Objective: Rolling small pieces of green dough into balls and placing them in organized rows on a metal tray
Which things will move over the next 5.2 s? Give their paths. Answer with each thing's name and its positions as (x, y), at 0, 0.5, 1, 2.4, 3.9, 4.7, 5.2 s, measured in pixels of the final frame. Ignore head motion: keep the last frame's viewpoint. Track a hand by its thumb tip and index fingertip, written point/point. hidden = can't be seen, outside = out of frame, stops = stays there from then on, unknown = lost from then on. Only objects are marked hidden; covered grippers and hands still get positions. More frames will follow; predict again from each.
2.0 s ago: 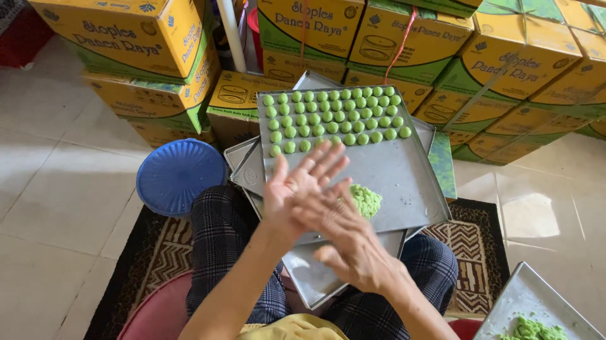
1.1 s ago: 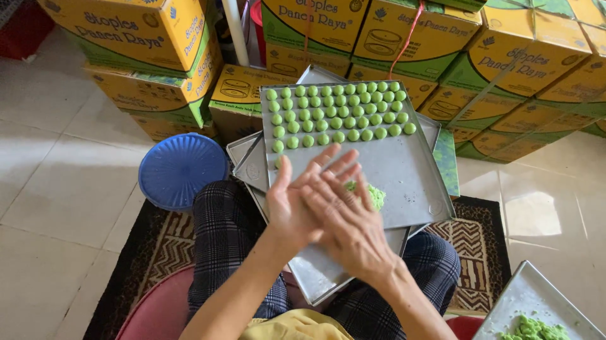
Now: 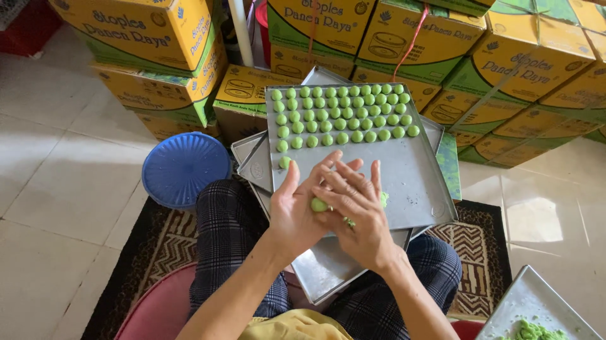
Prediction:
small green dough ball: (320, 204) (334, 198) (326, 199) (299, 159) stops
left hand: (287, 160)/(338, 150) (314, 179)/(340, 196) (307, 181)/(333, 199) (328, 216)/(337, 212) (326, 212)/(328, 199) (349, 207)/(350, 189) (346, 204)/(343, 193)
right hand: (314, 215)/(312, 187) (318, 209)/(329, 183) (315, 210)/(321, 186) (303, 166)/(294, 153) (338, 219)/(337, 203) (349, 208)/(354, 184) (353, 212)/(349, 195)

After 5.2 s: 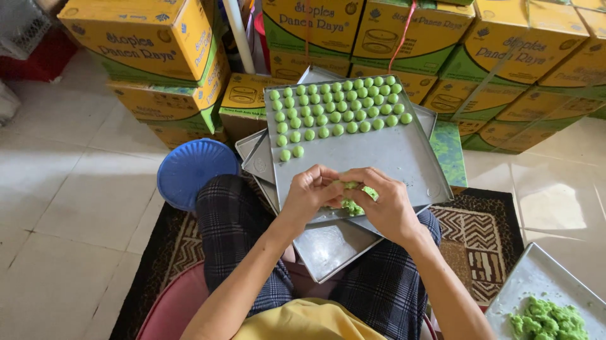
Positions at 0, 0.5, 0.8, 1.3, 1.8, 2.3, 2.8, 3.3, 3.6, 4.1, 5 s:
small green dough ball: (338, 186) (345, 182) (338, 182) (341, 168) (345, 154) (339, 165) (343, 169) (346, 167) (344, 166) (337, 166) (346, 151)
left hand: (341, 186)/(339, 177) (335, 181)/(338, 175) (332, 179)/(336, 171) (336, 178)/(339, 171) (340, 151)/(352, 139) (333, 163)/(343, 155) (343, 175)/(352, 167) (339, 163)/(351, 158) (342, 163)/(353, 155) (330, 151)/(343, 156) (343, 146)/(354, 140)
right hand: (346, 191)/(341, 175) (355, 183)/(361, 166) (353, 188)/(348, 175) (343, 179)/(337, 169) (354, 180)/(351, 172) (346, 176)/(358, 147) (339, 170)/(342, 151) (366, 171)/(363, 163) (355, 179)/(358, 169) (358, 176)/(359, 174) (363, 177)/(359, 164)

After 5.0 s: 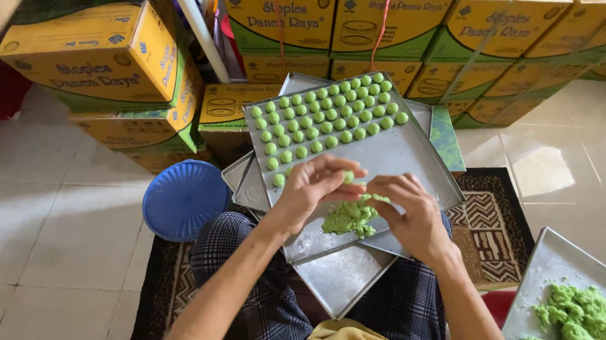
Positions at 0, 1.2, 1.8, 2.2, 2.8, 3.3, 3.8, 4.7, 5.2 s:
small green dough ball: (347, 177) (350, 177) (350, 179) (350, 178) (352, 183) (318, 186) hidden hidden (300, 187)
left hand: (344, 171)/(356, 163) (348, 179)/(351, 166) (351, 180)/(352, 163) (344, 172)/(353, 164) (344, 176)/(358, 170) (281, 144)/(330, 130) (270, 141)/(317, 121) (275, 142)/(328, 125) (253, 138)/(303, 119)
right hand: (370, 201)/(363, 188) (364, 176)/(369, 166) (357, 184)/(355, 178) (374, 189)/(377, 180) (353, 195)/(361, 168) (313, 218)/(319, 170) (314, 249)/(295, 203) (306, 233)/(293, 187) (307, 221)/(299, 181)

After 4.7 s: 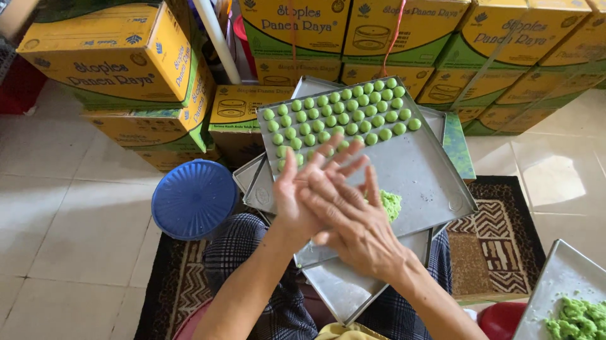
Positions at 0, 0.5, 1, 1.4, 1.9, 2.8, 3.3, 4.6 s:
small green dough ball: hidden (312, 193) (311, 198) (311, 201) (308, 204) (353, 180) (350, 182) hidden
left hand: (287, 148)/(340, 132) (266, 144)/(315, 125) (281, 148)/(328, 135) (280, 145)/(327, 132) (285, 148)/(330, 133) (342, 174)/(355, 178) (340, 167)/(356, 179) (286, 151)/(327, 138)
right hand: (318, 239)/(305, 193) (319, 228)/(311, 187) (306, 237)/(293, 205) (315, 228)/(307, 197) (332, 227)/(306, 206) (333, 196)/(344, 164) (332, 198)/(344, 158) (329, 261)/(295, 220)

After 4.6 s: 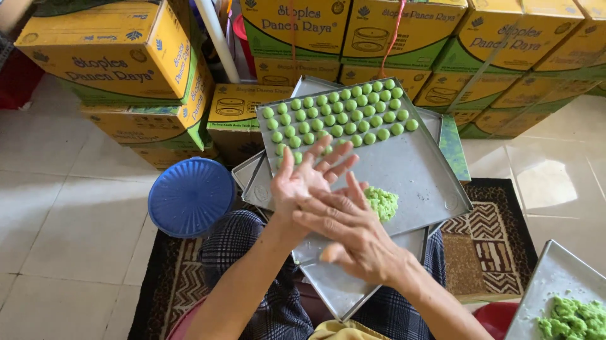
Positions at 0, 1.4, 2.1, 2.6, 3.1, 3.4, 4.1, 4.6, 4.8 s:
small green dough ball: hidden (332, 172) (318, 167) stops
small green dough ball: hidden hidden hidden hidden hidden (371, 192) (363, 180) (364, 174) (367, 180)
left hand: (287, 148)/(328, 136) (293, 107)/(302, 93) (277, 122)/(291, 111) (299, 130)/(310, 121) (363, 171)/(365, 158) (376, 200)/(371, 177) (366, 182)/(368, 172) (359, 173)/(368, 162) (361, 177)/(367, 167)
right hand: (329, 256)/(296, 215) (330, 184)/(327, 167) (323, 174)/(312, 163) (341, 165)/(332, 163) (360, 215)/(356, 195) (364, 204)/(368, 178) (373, 188)/(373, 179) (380, 202)/(374, 195) (381, 192)/(388, 176)

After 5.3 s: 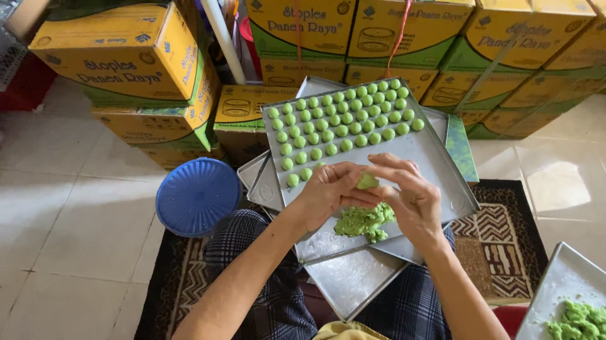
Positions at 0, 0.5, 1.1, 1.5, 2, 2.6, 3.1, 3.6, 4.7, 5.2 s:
small green dough ball: (367, 181) (366, 185) hidden hidden hidden hidden (321, 188) (348, 179) (361, 178) (365, 152)
left hand: (356, 173)/(371, 173) (354, 173)/(380, 175) (299, 139)/(350, 130) (304, 140)/(357, 134) (301, 137)/(353, 131) (302, 141)/(352, 137) (288, 135)/(338, 124) (317, 145)/(356, 144) (348, 167)/(367, 178) (272, 129)/(312, 124)
right hand: (373, 189)/(371, 171) (356, 191)/(361, 173) (322, 247)/(314, 186) (320, 254)/(305, 195) (320, 226)/(317, 175) (316, 242)/(302, 193) (333, 214)/(322, 189) (341, 192)/(343, 166) (339, 192)/(357, 155) (357, 165)/(356, 137)

